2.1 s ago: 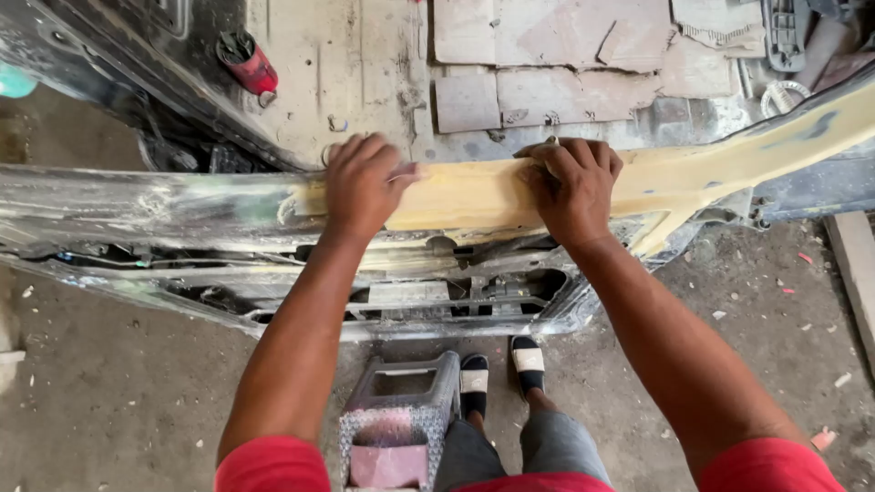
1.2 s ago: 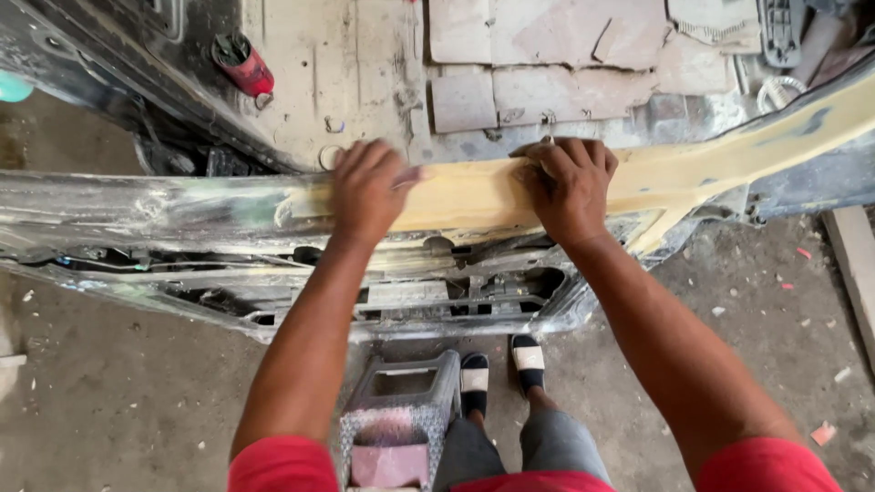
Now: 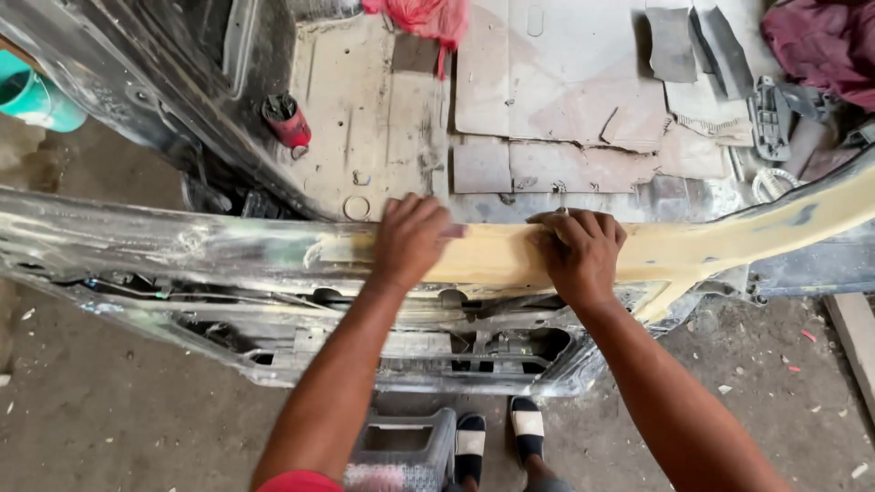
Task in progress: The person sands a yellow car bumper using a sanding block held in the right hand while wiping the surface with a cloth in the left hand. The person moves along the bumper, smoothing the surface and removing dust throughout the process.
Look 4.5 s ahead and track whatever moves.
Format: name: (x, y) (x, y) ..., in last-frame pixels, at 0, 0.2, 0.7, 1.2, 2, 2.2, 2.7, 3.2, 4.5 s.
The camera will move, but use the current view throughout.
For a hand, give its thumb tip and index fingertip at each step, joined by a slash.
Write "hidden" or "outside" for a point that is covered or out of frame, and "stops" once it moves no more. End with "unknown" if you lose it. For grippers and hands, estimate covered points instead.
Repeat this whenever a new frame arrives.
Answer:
folded maroon and cream sandpaper: (446, 231) (448, 225) (430, 225) (445, 230) (452, 233) (444, 232) (441, 233) (435, 234) (221, 317)
small crumpled beige cloth: (552, 241) (553, 236) (561, 236) (555, 233) (504, 230) (504, 227) (506, 228) (508, 226) (327, 273)
left hand: (467, 233)/(442, 227) (467, 224)/(447, 219) (450, 225)/(422, 225) (436, 219)/(436, 221) (444, 233)/(442, 227) (436, 223)/(430, 226) (443, 229)/(430, 226) (435, 231)/(424, 228) (239, 299)/(220, 312)
right hand: (539, 233)/(539, 221) (540, 231)/(540, 214) (545, 230)/(547, 213) (540, 227)/(538, 213) (491, 232)/(493, 216) (497, 231)/(498, 213) (496, 232)/(500, 213) (497, 232)/(498, 215) (330, 292)/(315, 269)

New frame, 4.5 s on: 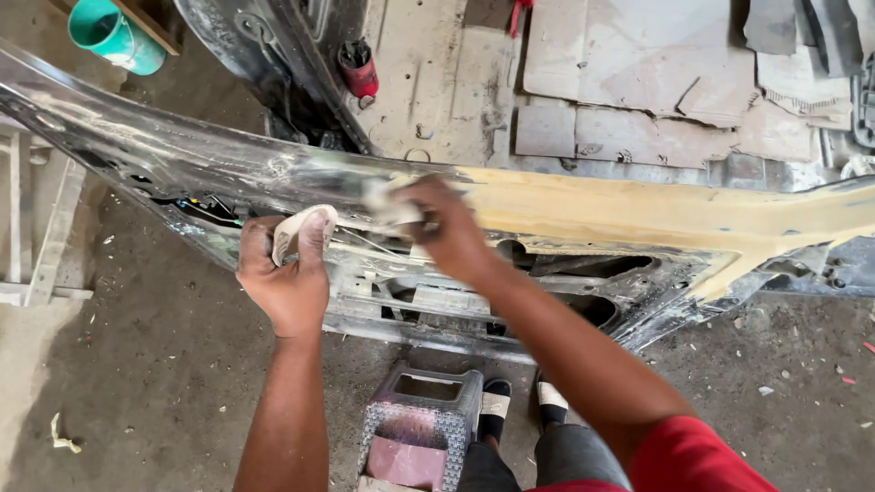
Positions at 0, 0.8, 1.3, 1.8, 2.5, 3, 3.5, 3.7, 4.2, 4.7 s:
folded maroon and cream sandpaper: (301, 232) (283, 276) (285, 314) (393, 193) (477, 176) (521, 188) (500, 179) (533, 192) (509, 185) (505, 183)
small crumpled beige cloth: (396, 206) (283, 235) (369, 189) (439, 198) (547, 211) (573, 198) (580, 194) (573, 203) (576, 199) (580, 196)
left hand: (318, 218)/(300, 228) (298, 264)/(287, 264) (293, 305)/(286, 305) (388, 190)/(382, 181) (468, 181)/(470, 167) (513, 176)/(512, 179) (495, 172)/(489, 174) (522, 180)/(521, 183) (496, 184)/(503, 176) (514, 178)/(497, 177)
right hand: (396, 226)/(388, 200) (316, 238)/(278, 227) (394, 211)/(364, 187) (429, 226)/(411, 207) (544, 220)/(544, 211) (573, 202)/(582, 178) (579, 211)/(586, 177) stops

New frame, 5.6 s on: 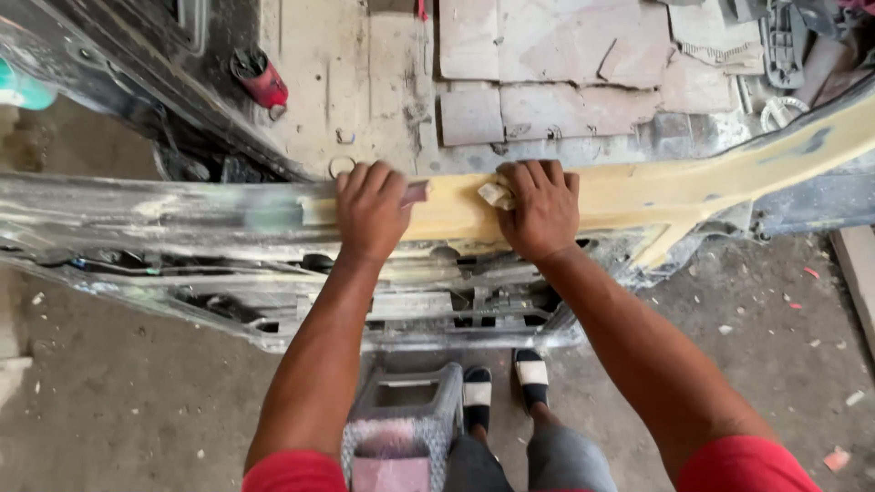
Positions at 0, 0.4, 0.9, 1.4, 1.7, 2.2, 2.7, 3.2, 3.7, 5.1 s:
folded maroon and cream sandpaper: (412, 193) (426, 193) (413, 196) (449, 202) (424, 202) (418, 209) (428, 201) (462, 203) (428, 202) (454, 188)
left hand: (406, 191)/(399, 188) (415, 181)/(411, 184) (408, 198)/(402, 190) (433, 191)/(432, 192) (407, 191)/(408, 192) (402, 201)/(403, 203) (417, 189)/(411, 194) (453, 188)/(445, 193) (411, 200)/(415, 195) (445, 176)/(442, 179)

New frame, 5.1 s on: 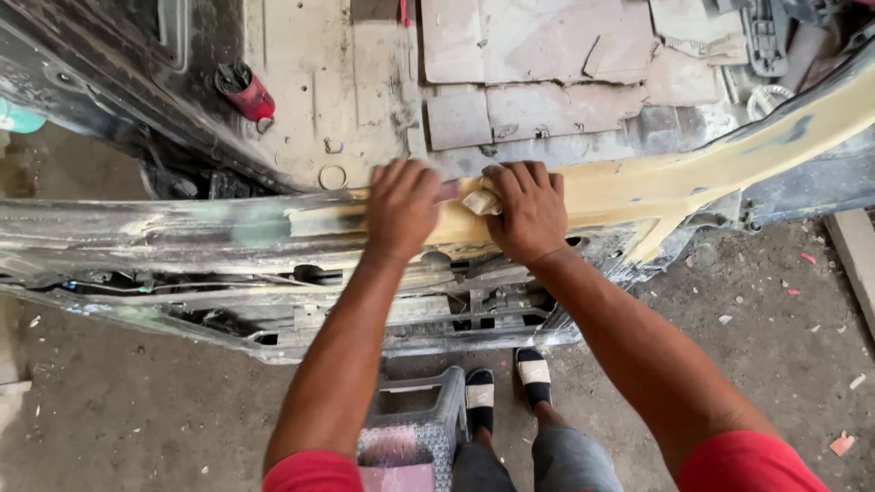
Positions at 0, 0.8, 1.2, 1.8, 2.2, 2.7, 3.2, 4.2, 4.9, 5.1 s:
left hand: (433, 180)/(431, 183) (453, 190)/(438, 189) (438, 193)/(427, 188) (439, 191)/(422, 194) (447, 191)/(439, 181) (469, 189)/(444, 184) (433, 198)/(426, 194) (455, 190)/(440, 183) (440, 199)/(427, 195) (437, 188)/(431, 178)

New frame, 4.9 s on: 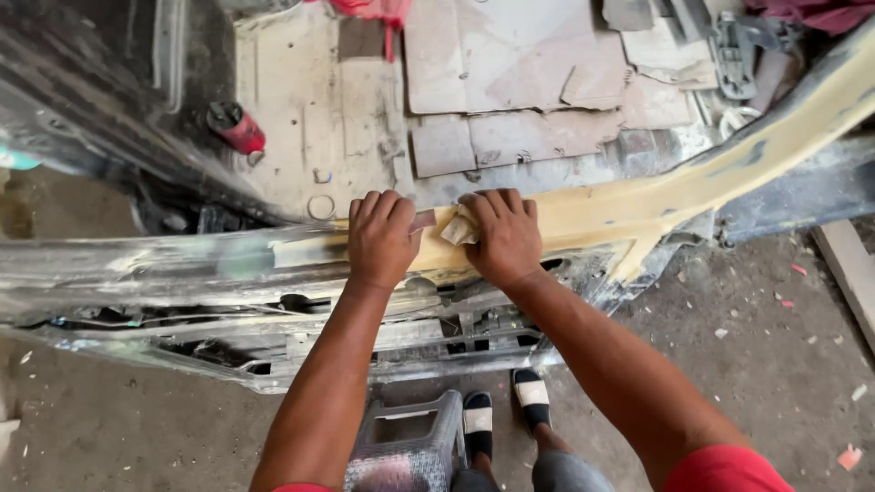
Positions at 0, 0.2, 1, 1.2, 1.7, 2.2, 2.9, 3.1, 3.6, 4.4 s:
folded maroon and cream sandpaper: (420, 220) (424, 212) (362, 198) (353, 206) (273, 224) (224, 252) (219, 253) (298, 234) (321, 226) (345, 237)
small crumpled beige cloth: (461, 227) (467, 221) (552, 214) (480, 225) (407, 237) (420, 239) (438, 242) (443, 242) (351, 274) (575, 214)
left hand: (424, 219)/(410, 215) (420, 208)/(414, 198) (378, 187)/(350, 199) (368, 197)/(340, 209) (286, 213)/(260, 226) (231, 243)/(217, 250) (220, 247)/(207, 248) (304, 234)/(286, 233) (330, 223)/(308, 218) (388, 264)/(358, 231)
right hand: (477, 230)/(468, 192) (474, 232)/(470, 194) (543, 213)/(539, 196) (500, 221)/(503, 208) (427, 251)/(413, 234) (214, 319)/(217, 292) (271, 292)/(245, 267) (460, 251)/(456, 240) (372, 262)/(353, 254) (598, 231)/(588, 209)

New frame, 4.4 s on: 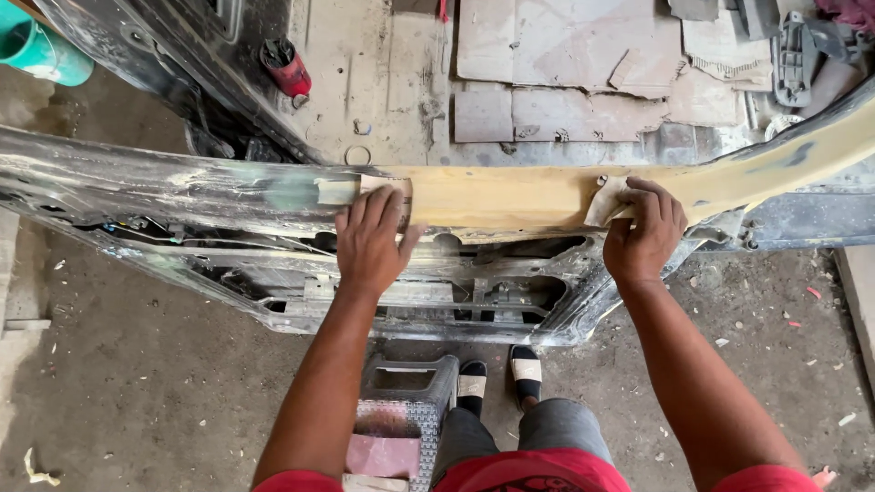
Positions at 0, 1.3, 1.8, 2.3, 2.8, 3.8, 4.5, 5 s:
folded maroon and cream sandpaper: (384, 195) (367, 212) (394, 216) (417, 212) (361, 214) (376, 214) (393, 217) (428, 219)
small crumpled beige cloth: (610, 202) (457, 216) (462, 220) (462, 218) (459, 221) (480, 222) (482, 219) (494, 221)
left hand: (422, 227)/(397, 191) (382, 227)/(379, 204) (402, 240)/(412, 214) (445, 239)/(442, 215) (371, 241)/(371, 215) (391, 233)/(390, 214) (404, 239)/(407, 209) (438, 237)/(447, 216)
right hand: (630, 221)/(624, 198) (481, 225)/(466, 206) (485, 222)/(470, 208) (479, 224)/(466, 209) (484, 222)/(467, 212) (504, 225)/(489, 212) (504, 222)/(490, 209) (513, 224)/(503, 209)

